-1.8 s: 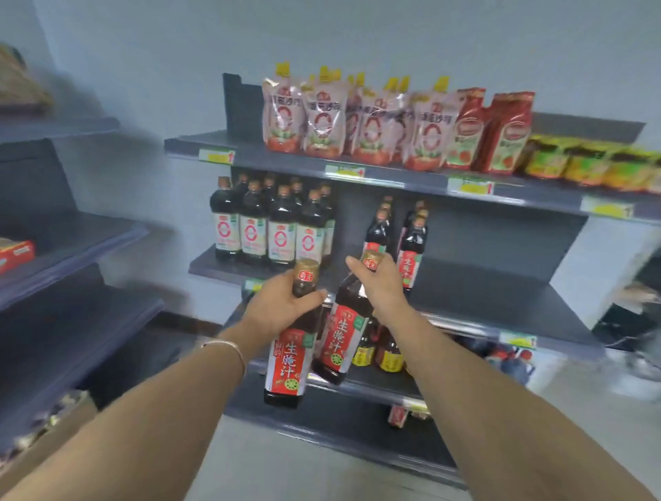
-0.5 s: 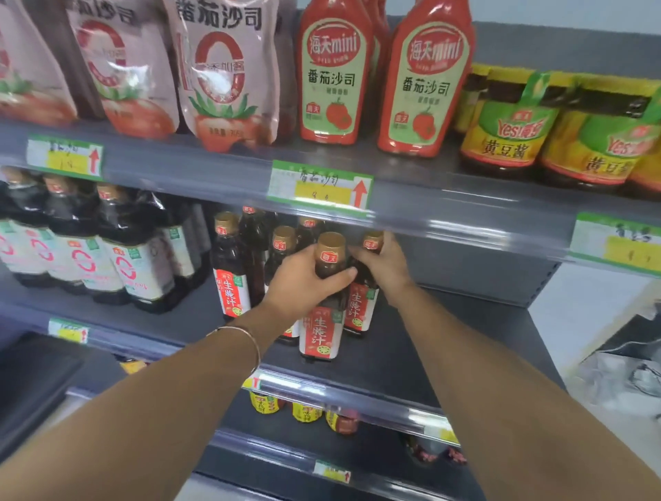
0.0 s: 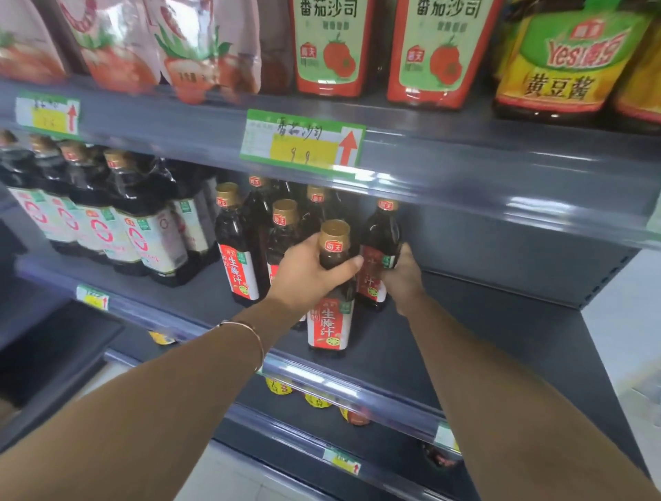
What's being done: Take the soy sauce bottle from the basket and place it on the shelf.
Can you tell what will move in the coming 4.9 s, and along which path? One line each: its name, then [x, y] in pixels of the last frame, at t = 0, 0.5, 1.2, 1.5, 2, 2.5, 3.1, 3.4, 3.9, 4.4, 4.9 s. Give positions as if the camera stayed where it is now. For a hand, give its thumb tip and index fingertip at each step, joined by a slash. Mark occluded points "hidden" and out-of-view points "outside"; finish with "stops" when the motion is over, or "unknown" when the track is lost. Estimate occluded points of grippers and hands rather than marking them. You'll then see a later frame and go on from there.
red-label soy sauce bottle: [378, 256] [379, 245] [385, 226] stops
red-label soy sauce bottle: [332, 292] [345, 276] [358, 265] [360, 265] [368, 259] [375, 246] stops
left hand: [361, 257]/[345, 257] [374, 245]/[360, 243] [385, 230]/[368, 221] [390, 235]/[370, 221] [354, 272]/[343, 224] [184, 364]/[191, 328] outside outside outside outside outside
right hand: [363, 261]/[381, 253] [380, 238]/[382, 238] [383, 280]/[374, 274] [346, 293]/[357, 270] [352, 288]/[368, 268] [247, 345]/[264, 332] outside outside outside outside outside

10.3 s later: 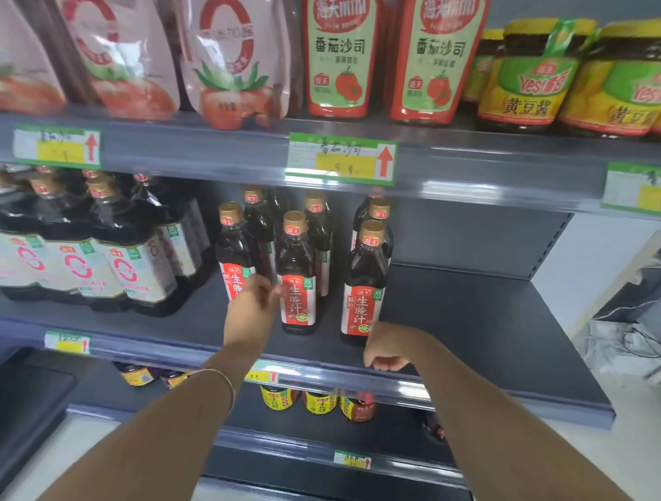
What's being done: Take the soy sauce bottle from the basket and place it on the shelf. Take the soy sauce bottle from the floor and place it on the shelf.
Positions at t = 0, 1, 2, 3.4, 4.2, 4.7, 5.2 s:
left hand: [279, 285]/[271, 292] [267, 280]/[233, 257] [319, 316]/[283, 268] [324, 302]/[292, 269] [318, 304]/[292, 282] [308, 309]/[286, 288] [350, 421]/[351, 399]
right hand: [371, 361]/[370, 360] [294, 303]/[313, 283] [350, 326]/[394, 318] [382, 272]/[369, 278] [392, 299]/[371, 305] [392, 311]/[386, 317] [395, 410]/[401, 411]

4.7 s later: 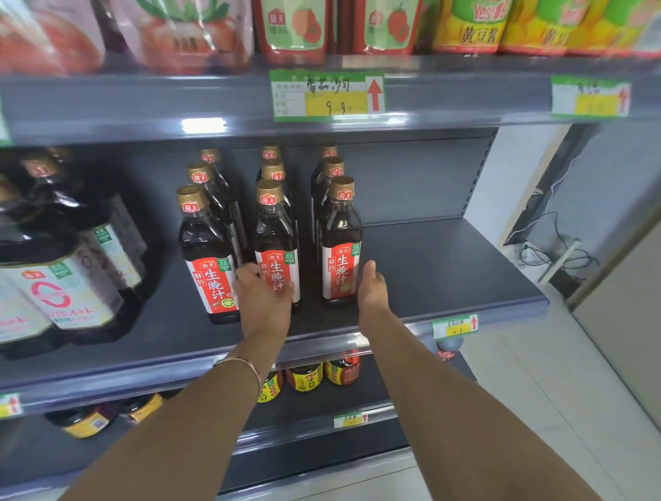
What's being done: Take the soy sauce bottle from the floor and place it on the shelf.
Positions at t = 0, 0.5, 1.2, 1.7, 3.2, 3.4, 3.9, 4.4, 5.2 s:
yellow-label soy sauce bottle: hidden hidden outside outside outside outside outside outside [452, 233]
yellow-label soy sauce bottle: hidden hidden outside outside outside outside outside outside [468, 230]
left hand: [291, 282]/[262, 266] [368, 369]/[362, 351] outside outside outside outside outside outside [492, 187]/[471, 185]
right hand: [369, 264]/[362, 274] [401, 348]/[404, 348] outside outside outside outside outside outside [474, 212]/[470, 207]

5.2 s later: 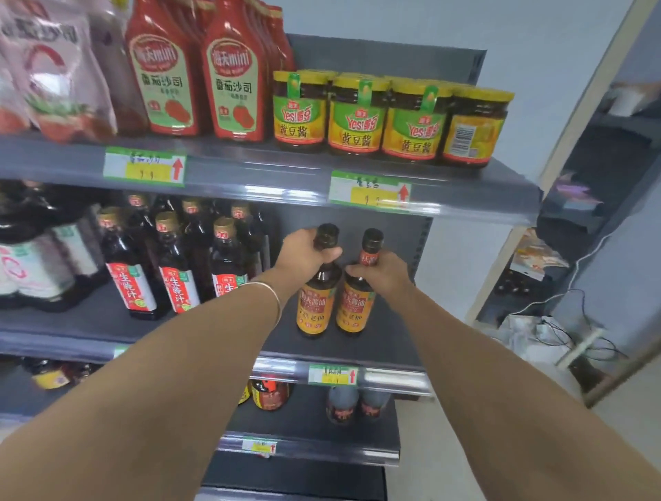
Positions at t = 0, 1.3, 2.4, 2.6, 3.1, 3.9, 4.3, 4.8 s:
yellow-label soy sauce bottle: [319, 284] [328, 257] [330, 247] [329, 244] [330, 240] [332, 239] [332, 251] [332, 251]
yellow-label soy sauce bottle: [359, 285] [364, 257] [378, 250] [378, 247] [375, 242] [376, 243] [382, 259] [382, 259]
left hand: [340, 250]/[332, 244] [339, 253]/[321, 231] [324, 265]/[308, 237] [323, 272]/[310, 241] [341, 252]/[321, 234] [345, 257]/[310, 231] [372, 354]/[373, 330] outside
right hand: [346, 269]/[354, 264] [348, 265]/[369, 252] [365, 271]/[394, 250] [361, 262]/[391, 245] [359, 257]/[379, 244] [358, 267]/[401, 251] [393, 333]/[416, 317] outside

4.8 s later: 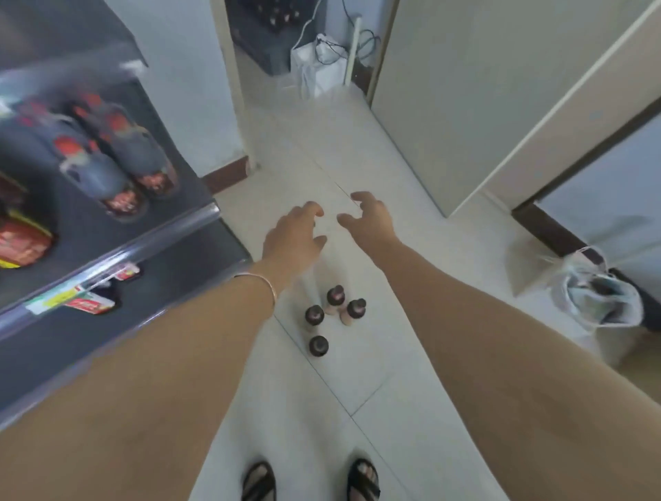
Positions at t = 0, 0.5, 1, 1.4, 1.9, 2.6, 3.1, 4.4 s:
yellow-label soy sauce bottle: [319, 346] [319, 346] [318, 348] [329, 339] [332, 349] outside outside outside
yellow-label soy sauce bottle: [353, 311] [353, 311] [353, 311] [356, 309] [369, 328] outside outside outside
left hand: [324, 235]/[321, 214] [337, 325]/[338, 314] [323, 362]/[317, 337] [335, 350]/[332, 327] [342, 359]/[334, 332] outside outside outside
right hand: [341, 216]/[351, 197] [362, 317]/[361, 304] [347, 344]/[348, 333] [342, 312]/[361, 303] [359, 326]/[375, 321] outside outside outside

